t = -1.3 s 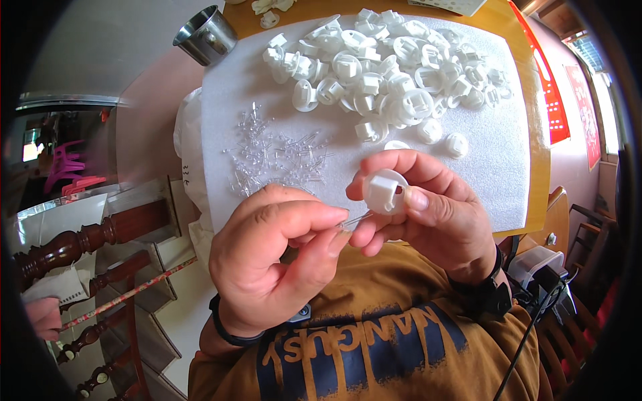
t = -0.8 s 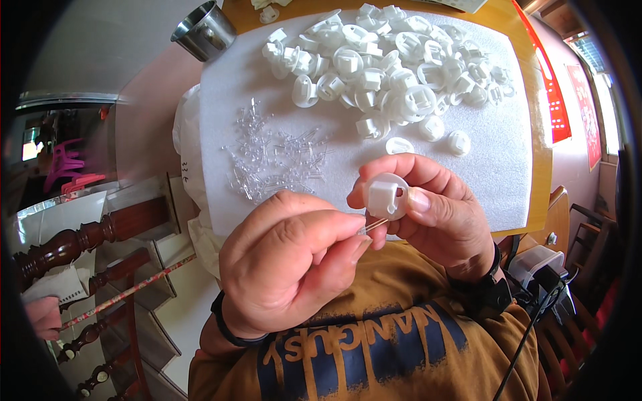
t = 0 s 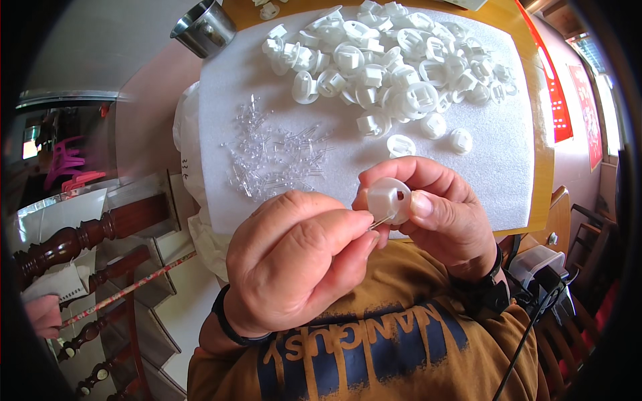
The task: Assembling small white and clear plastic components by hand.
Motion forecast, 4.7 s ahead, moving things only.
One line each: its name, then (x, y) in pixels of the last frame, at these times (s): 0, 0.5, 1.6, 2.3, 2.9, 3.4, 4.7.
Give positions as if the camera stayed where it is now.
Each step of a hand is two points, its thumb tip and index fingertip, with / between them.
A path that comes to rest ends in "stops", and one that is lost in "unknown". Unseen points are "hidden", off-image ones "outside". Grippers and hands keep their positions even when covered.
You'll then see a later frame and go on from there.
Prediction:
white round plastic base: (388, 200) (394, 195) (378, 204) (380, 201) (382, 206) (372, 207) (478, 152)
clear LED with wire legs: (374, 225) (378, 219) (372, 226) (370, 224) (368, 225) (365, 226) (312, 197)
left hand: (350, 227)/(362, 214) (348, 225)/(363, 215) (347, 227)/(358, 218) (346, 229)/(356, 221) (346, 226)/(354, 217) (346, 228)/(353, 222) (305, 203)/(303, 196)
right hand: (413, 191)/(364, 176) (407, 215)/(382, 162) (395, 220)/(368, 176) (401, 219)/(372, 172) (398, 232)/(376, 179) (379, 241)/(365, 186) (470, 138)/(475, 126)

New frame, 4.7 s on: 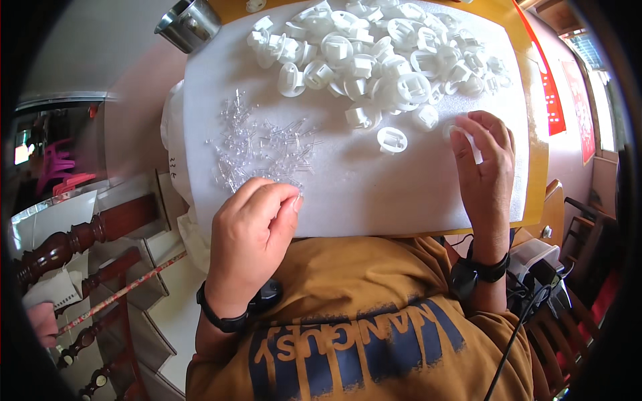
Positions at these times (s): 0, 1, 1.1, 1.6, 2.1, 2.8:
white round plastic base: (471, 146) (451, 165) (449, 166) (445, 166) stops
left hand: (293, 202)/(290, 195) (279, 215)/(276, 208) (286, 211)/(280, 206) (295, 206)/(294, 202) (309, 200)/(296, 155) (310, 184)/(289, 138)
right hand: (463, 133)/(468, 120) (447, 170)/(445, 150) (445, 173)/(445, 154) (442, 179)/(444, 156) (436, 175)/(440, 151) (430, 173)/(440, 147)

